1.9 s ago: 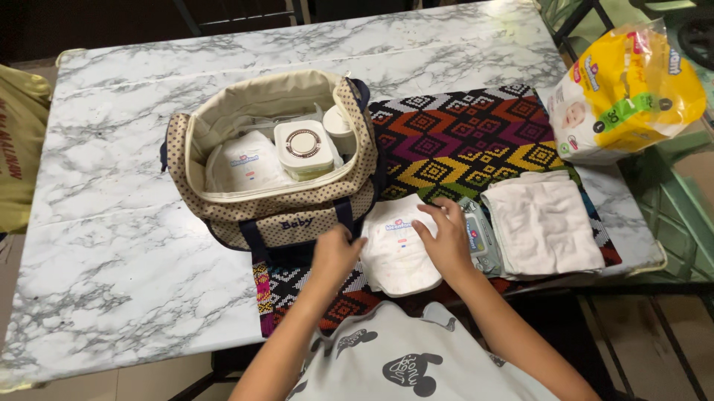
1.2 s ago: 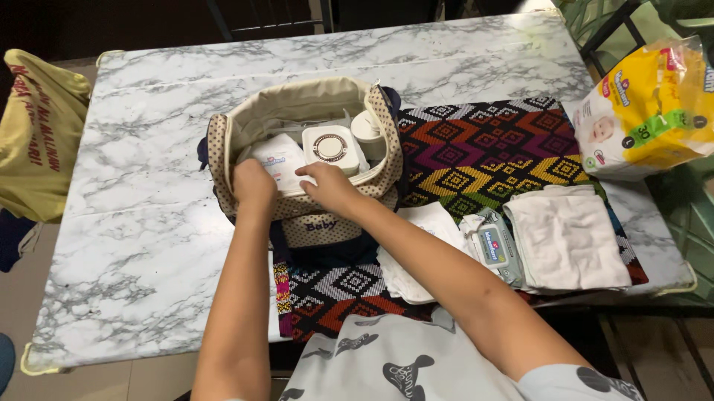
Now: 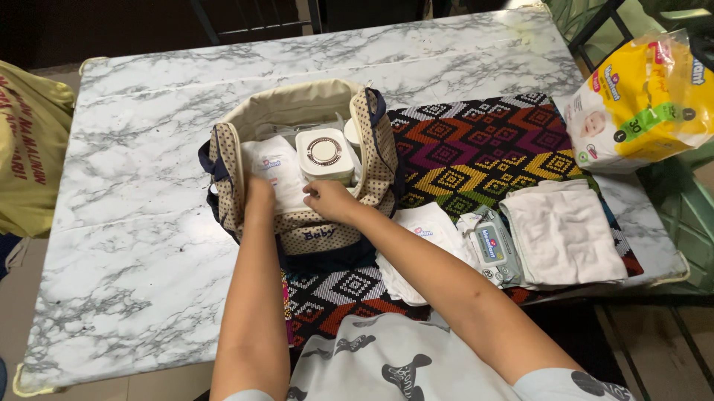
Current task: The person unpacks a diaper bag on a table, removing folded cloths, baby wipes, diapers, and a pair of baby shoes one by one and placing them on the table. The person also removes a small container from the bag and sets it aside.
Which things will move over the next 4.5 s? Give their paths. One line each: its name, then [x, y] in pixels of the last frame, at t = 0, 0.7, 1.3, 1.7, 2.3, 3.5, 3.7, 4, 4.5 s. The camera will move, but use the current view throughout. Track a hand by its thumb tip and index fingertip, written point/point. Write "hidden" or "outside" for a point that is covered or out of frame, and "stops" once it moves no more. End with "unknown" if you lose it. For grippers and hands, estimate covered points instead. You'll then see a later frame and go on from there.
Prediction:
white diaper with logo and red mark: [274, 173] [276, 174] [281, 136] [317, 147] [400, 174] [430, 252] [427, 258] stops
left hand: [268, 172]/[263, 175] [265, 173]/[262, 177] [260, 138]/[248, 131] [264, 137]/[250, 133] [363, 166]/[340, 153] [402, 247]/[384, 231] [401, 256]/[383, 239] stops
right hand: [306, 200]/[307, 190] [307, 201]/[306, 193] [306, 164]/[319, 151] [359, 141]/[352, 138] [438, 169]/[429, 160] [456, 245]/[452, 241] [447, 254]/[447, 254] [446, 256]/[456, 256] [444, 258]/[460, 252]

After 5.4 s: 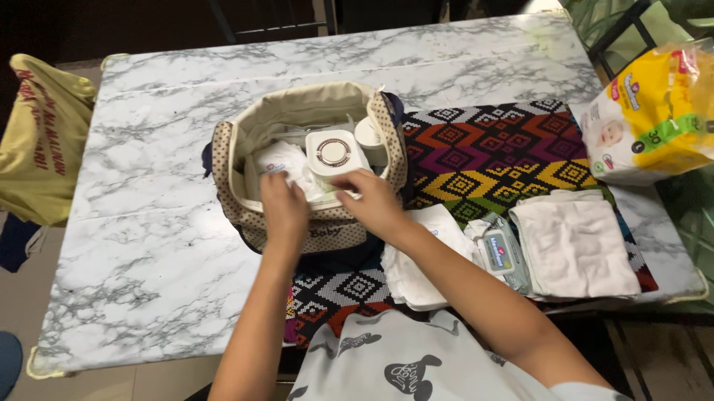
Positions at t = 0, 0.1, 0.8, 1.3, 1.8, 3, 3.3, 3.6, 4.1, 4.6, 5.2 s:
white diaper with logo and blue mark: [283, 169] [283, 169] [289, 171] [289, 174] [284, 158] [345, 169] [370, 176] [419, 202] [440, 243] [432, 258] [431, 258]
left hand: [294, 186]/[287, 176] [274, 180]/[270, 174] [281, 174]/[280, 176] [281, 170]/[279, 176] [269, 150]/[269, 163] [319, 168]/[313, 165] [342, 173]/[340, 166] [391, 199]/[388, 190] [417, 238]/[412, 233] [410, 253]/[393, 242] [409, 256]/[396, 253]
right hand: [339, 196]/[335, 182] [314, 191]/[309, 178] [303, 198]/[308, 181] [307, 200]/[307, 189] [310, 171]/[313, 166] [368, 161]/[372, 148] [397, 171]/[400, 156] [444, 197]/[447, 181] [463, 239]/[466, 227] [450, 253]/[468, 238] [447, 254]/[467, 238]

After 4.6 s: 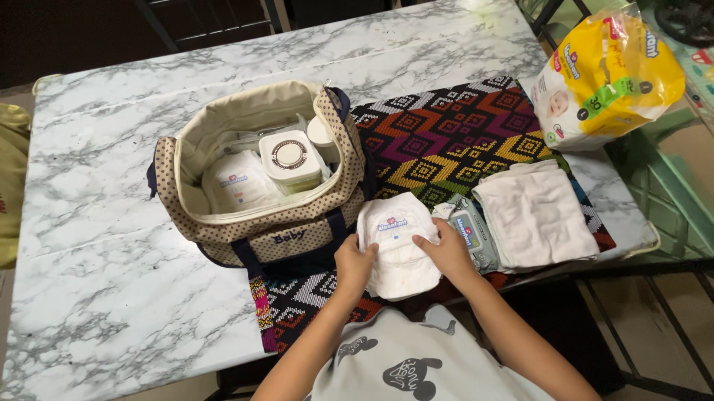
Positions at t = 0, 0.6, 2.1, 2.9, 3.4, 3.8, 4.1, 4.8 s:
white diaper with logo and blue mark: [398, 245] [397, 246] [384, 239] stops
white diaper with logo and red mark: [239, 185] [239, 185] [239, 185] [245, 178] [246, 177] [244, 178] [241, 179] [242, 165]
left hand: [376, 243]/[358, 235] [376, 247]/[363, 246] [236, 186]/[236, 182] [256, 180]/[253, 182] [255, 179]/[250, 184] [246, 173]/[238, 181] [242, 169]/[233, 180] [244, 171]/[237, 167]
right hand: [415, 238]/[431, 221] [412, 239]/[431, 220] [259, 199]/[255, 189] [268, 205]/[266, 195] [268, 205]/[266, 195] [267, 205]/[266, 197] [266, 206]/[265, 197] [268, 188]/[272, 172]

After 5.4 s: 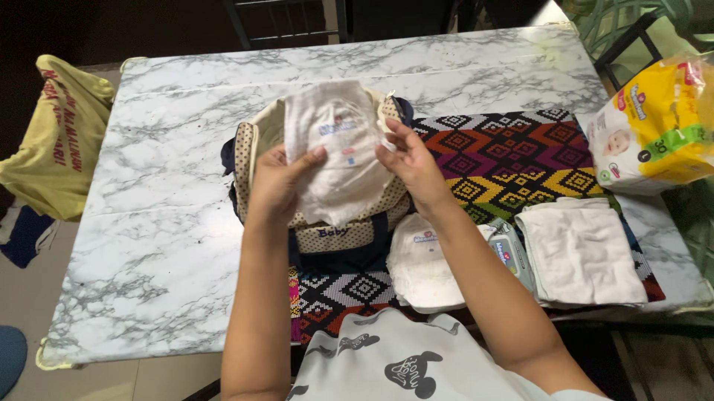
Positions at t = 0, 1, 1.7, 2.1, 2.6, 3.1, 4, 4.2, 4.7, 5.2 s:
white diaper with logo and red mark: [336, 151] [440, 241] [434, 257] [433, 259] [432, 260] [423, 247] stops
left hand: [320, 152]/[320, 145] [413, 234]/[410, 228] [407, 252]/[394, 246] [406, 254]/[393, 248] [406, 253]/[390, 249] [316, 187]/[311, 183] [291, 179]/[285, 176] stops
right hand: [380, 150]/[388, 123] [465, 236]/[462, 232] [452, 255]/[462, 247] [447, 257]/[466, 244] [448, 258]/[468, 232] [368, 202]/[366, 188] [306, 193]/[314, 180] [308, 195]/[315, 182] [308, 196]/[310, 186] [309, 196]/[311, 187]

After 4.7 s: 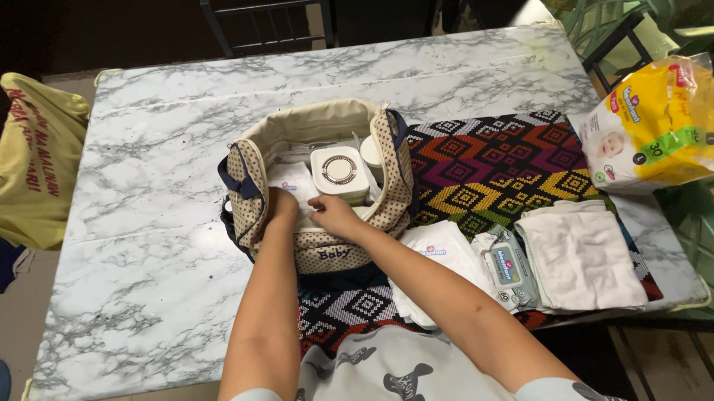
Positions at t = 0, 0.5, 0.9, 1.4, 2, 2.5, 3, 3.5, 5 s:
white diaper with logo and blue mark: [292, 189] [291, 190] [292, 191] [296, 182] [309, 184] [359, 190] [398, 206] [441, 261] [433, 270]
left hand: [293, 194]/[285, 193] [291, 193]/[281, 192] [290, 192]/[279, 190] [299, 197]/[286, 194] [298, 171]/[293, 160] [323, 198]/[319, 184] [363, 213]/[358, 199] [418, 264]/[409, 256] [411, 274]/[393, 263]
right hand: [309, 214]/[310, 203] [310, 215]/[312, 204] [311, 216]/[312, 204] [310, 208]/[320, 193] [338, 180]/[334, 166] [395, 185]/[392, 174] [427, 203]/[423, 195] [467, 256]/[471, 248] [454, 266]/[471, 252]

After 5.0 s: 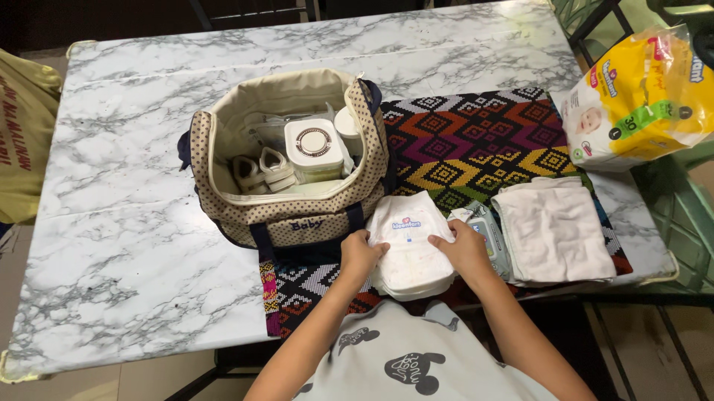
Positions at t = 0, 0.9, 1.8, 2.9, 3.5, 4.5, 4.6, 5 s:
white baby shoe: [277, 170] [277, 170] [277, 170] [279, 165] [274, 155] [262, 129] [272, 134] [295, 159]
left hand: [388, 246]/[371, 237] [308, 197]/[301, 192] [273, 148]/[272, 141] [271, 158]/[272, 153] [278, 160]/[279, 159] [276, 137]/[263, 143] [282, 142]/[273, 146] [290, 182]/[281, 186]
right hand: [430, 238]/[447, 226] [318, 206]/[313, 182] [320, 197]/[319, 176] [321, 197]/[320, 187] [323, 195]/[322, 184] [307, 163]/[329, 131] [320, 149]/[333, 127] [338, 144]/[330, 137]

